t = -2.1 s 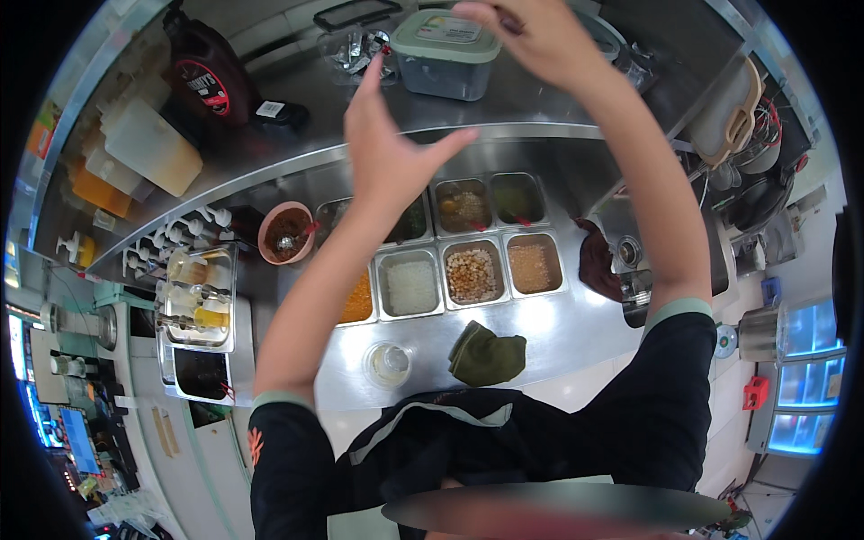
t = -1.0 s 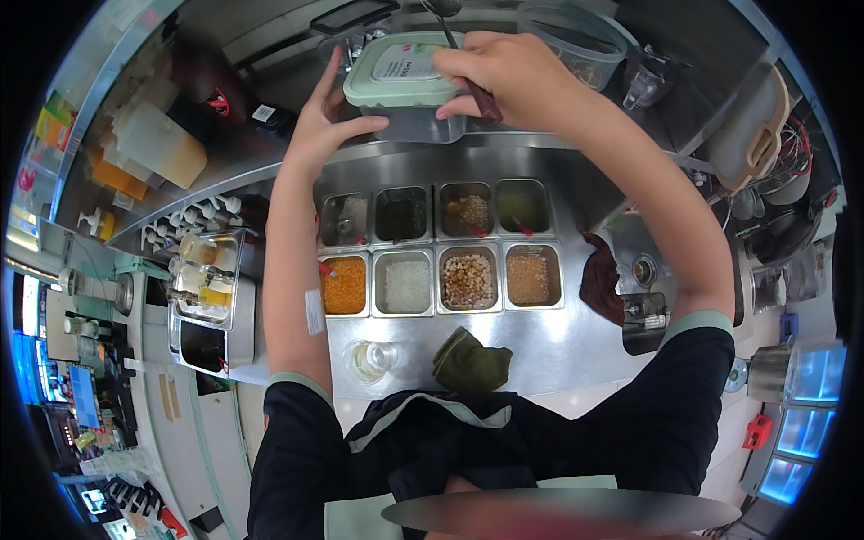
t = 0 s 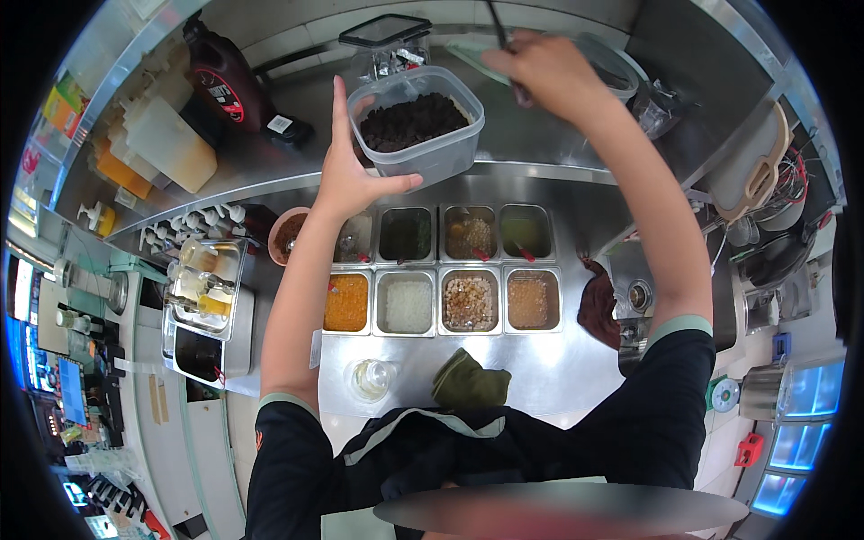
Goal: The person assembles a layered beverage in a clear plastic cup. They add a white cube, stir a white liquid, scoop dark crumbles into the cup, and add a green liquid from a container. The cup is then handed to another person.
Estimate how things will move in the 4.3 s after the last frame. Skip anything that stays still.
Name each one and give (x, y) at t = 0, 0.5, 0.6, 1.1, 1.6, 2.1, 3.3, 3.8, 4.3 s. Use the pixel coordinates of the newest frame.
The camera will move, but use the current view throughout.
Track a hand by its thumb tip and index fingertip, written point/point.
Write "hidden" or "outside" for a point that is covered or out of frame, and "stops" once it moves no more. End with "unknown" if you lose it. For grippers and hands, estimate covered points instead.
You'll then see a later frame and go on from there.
clear tub of dark cookie crumbs: (416, 127) (376, 127) (349, 157) (299, 357) (290, 376) (306, 373) (303, 361) (309, 369) (306, 370)
pale green plastic lid: (478, 59) (469, 101) (469, 101) hidden hidden hidden hidden hidden hidden
metal ladle with brown handle: (504, 43) (560, 56) (567, 119) (325, 376) (321, 391) (337, 403) (304, 378) (333, 378) (365, 343)
left hand: (419, 179)/(332, 79) (371, 180)/(311, 80) (349, 213)/(289, 105) (316, 392)/(247, 305) (297, 417)/(259, 330) (323, 413)/(280, 345) (328, 399)/(272, 340) (335, 413)/(278, 345) (335, 415)/(274, 346)
right hand: (517, 75)/(501, 60) (540, 76)/(543, 73) (565, 134)/(572, 134) (332, 440)/(358, 403) (320, 449)/(323, 425) (346, 438)/(348, 443) (301, 396)/(326, 385) (332, 378)/(351, 383) (367, 302)/(382, 331)

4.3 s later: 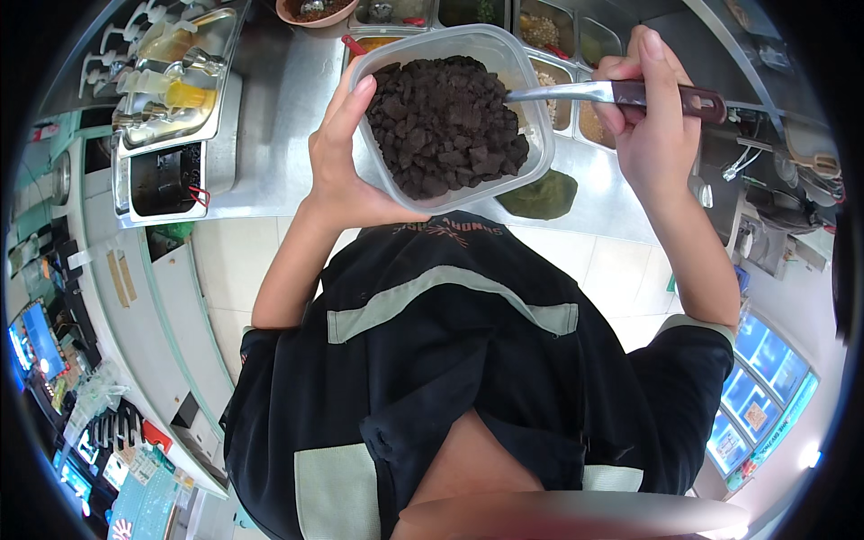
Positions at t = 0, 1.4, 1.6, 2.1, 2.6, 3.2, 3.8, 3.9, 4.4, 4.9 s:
clear tub of dark cookie crumbs: (451, 120) (340, 151) (331, 145) stops
metal ladle with brown handle: (587, 92) (381, 128) (377, 124) (366, 93) (376, 103) (410, 77) (579, 48) (596, 43) (665, 76) (687, 136)
clear plastic drink cup: (437, 163) (437, 163) (437, 163) (437, 163) (437, 163) (446, 151) (430, 116) (429, 106) (406, 95) (444, 145)
left hand: (443, 207)/(372, 79) (376, 175)/(314, 150) (371, 169)/(301, 149) (367, 168)/(298, 140) (380, 193)/(312, 172) (456, 178)/(420, 150) (439, 160)/(397, 118) (442, 148)/(386, 104) (407, 160)/(346, 80) (398, 231)/(404, 110)
right hand: (645, 43)/(627, 84) (391, 96)/(411, 119) (390, 90)/(409, 112) (363, 73)/(390, 79) (377, 75)/(395, 83) (431, 30)/(431, 53) outside/(630, 20) (699, 6)/(654, 22) (798, 103)/(735, 81) (831, 221)/(765, 179)

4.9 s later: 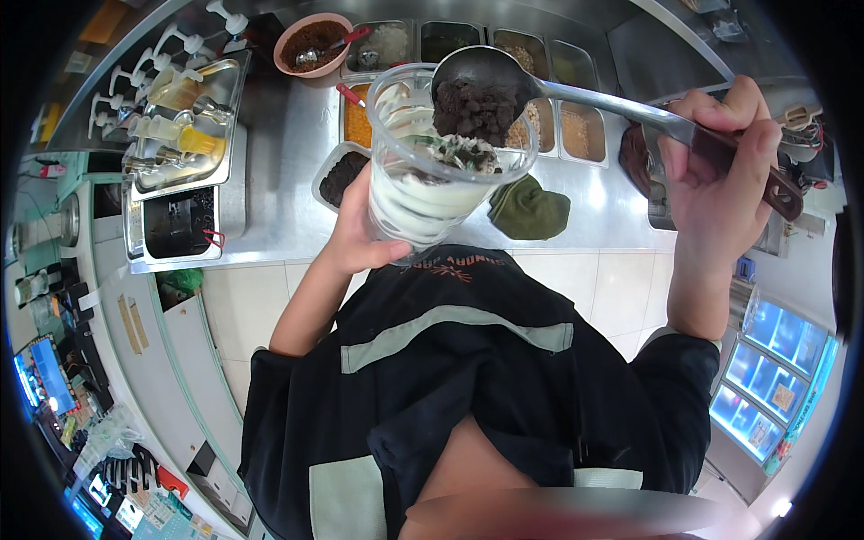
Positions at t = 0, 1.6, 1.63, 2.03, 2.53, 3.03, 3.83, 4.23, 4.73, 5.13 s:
clear tub of dark cookie crumbs: (340, 180) (340, 180) (340, 180) (340, 180) (340, 180) (345, 185) outside outside outside outside
metal ladle with brown handle: (628, 111) (371, 183) (372, 182) (374, 178) (374, 178) (366, 168) (653, 2) hidden outside hidden
clear plastic drink cup: (439, 162) (288, 262) (270, 257) (337, 237) (473, 214) stops
left hand: (407, 251)/(401, 145) (307, 247)/(280, 220) (302, 246)/(282, 217) (358, 225)/(355, 179) (472, 232)/(463, 190) (367, 225)/(296, 189) (537, 1)/outside unknown
right hand: (774, 131)/(712, 128) (374, 188)/(391, 175) (377, 190)/(394, 173) (450, 183)/(442, 145) (527, 172)/(525, 164) (399, 174)/(400, 160) (675, 82)/(682, 55) (745, 35)/(744, 35) outside/(687, 3) outside

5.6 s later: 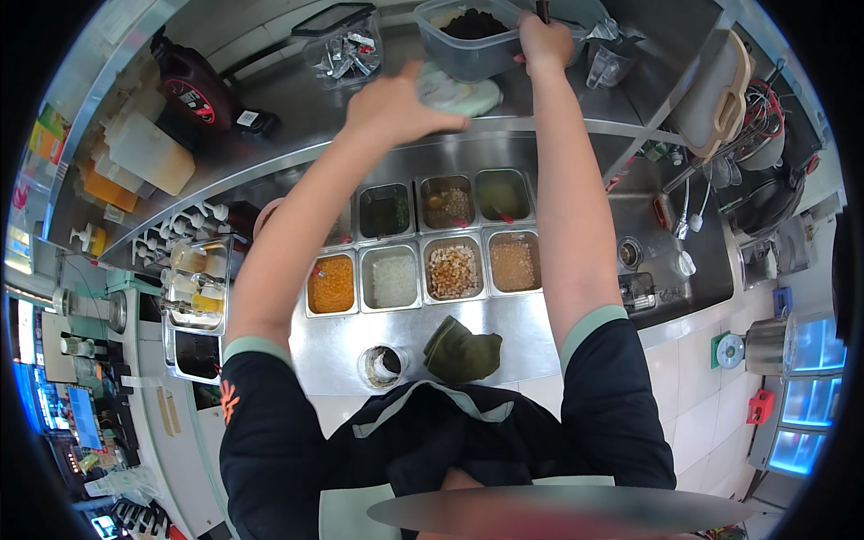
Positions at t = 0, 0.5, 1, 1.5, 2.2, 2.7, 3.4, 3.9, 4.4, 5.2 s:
clear tub of dark cookie crumbs: (470, 38) (448, 55) (448, 55) (448, 55) hidden hidden hidden hidden hidden hidden
pale green plastic lid: (459, 94) (462, 25) (450, 17) hidden hidden hidden hidden hidden hidden hidden
metal ladle with brown handle: (543, 11) (523, 17) (501, 25) (543, 63) hidden hidden hidden hidden hidden hidden
clear plastic drink cup: (381, 366) (381, 366) (381, 366) (381, 366) (357, 321) (216, 362) (215, 367) (218, 360) (207, 367) (318, 262)
left hand: (458, 128)/(411, 62) (446, 37)/(405, 2) (435, 42)/(408, 6) (325, 354)/(326, 319) (391, 342)/(369, 308) (279, 327)/(238, 257) (282, 339)/(237, 271) (283, 336)/(241, 266) (278, 331)/(232, 255) (350, 289)/(307, 231)
right hand: (521, 16)/(523, 30) (525, 20)/(528, 42) (523, 56)/(542, 61) (539, 71)/(551, 61) (422, 307)/(427, 266) (279, 371)/(290, 280) (276, 374)/(286, 300) (277, 371)/(291, 294) outside (508, 226)/(519, 234)

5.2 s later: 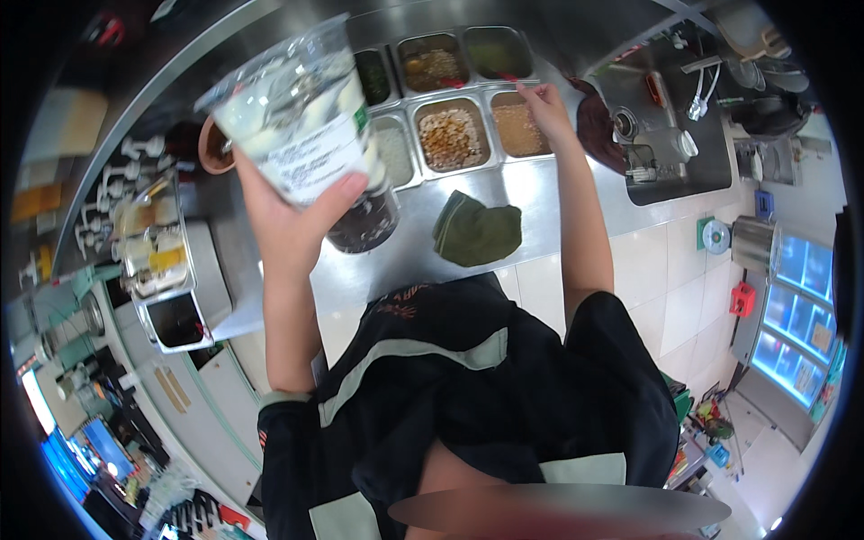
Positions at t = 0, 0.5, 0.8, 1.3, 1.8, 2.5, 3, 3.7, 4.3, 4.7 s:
clear plastic drink cup: (308, 138) (368, 105) (385, 100) (398, 100) (402, 110) (431, 78) (481, 52) (308, 198) outside outside
small scoop with red handle: (509, 77) (511, 72) (512, 63) (527, 63) (516, 77) (512, 74) (540, 34) hidden hidden hidden
left hand: (360, 174)/(271, 108) (412, 127)/(315, 90) (428, 121)/(336, 86) (443, 124)/(344, 83) (449, 147)/(378, 96) (457, 112)/(411, 71) (493, 84)/(459, 47) (376, 221)/(275, 184) outside outside
right hand: (518, 85)/(527, 94) (511, 71)/(514, 72) (521, 76)/(517, 65) (534, 69)/(529, 60) (525, 81)/(518, 75) (533, 73)/(526, 72) (573, 67)/(562, 44) (517, 71)/(515, 60) (436, 114)/(439, 87) (345, 331)/(330, 325)

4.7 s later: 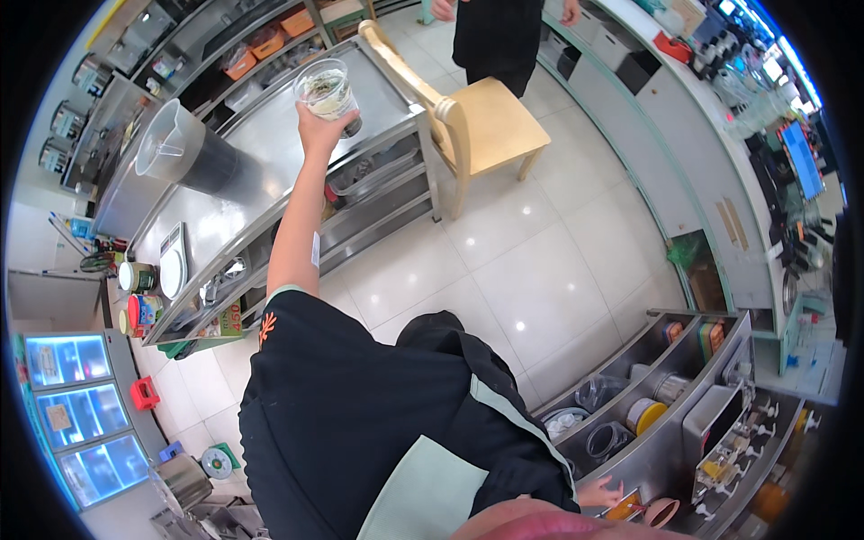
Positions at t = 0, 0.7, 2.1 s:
left hand: (358, 112)/(311, 95) (347, 129)/(321, 123) (726, 440)/(733, 432)
right hand: (614, 479)/(623, 484) (617, 410)/(631, 405) outside

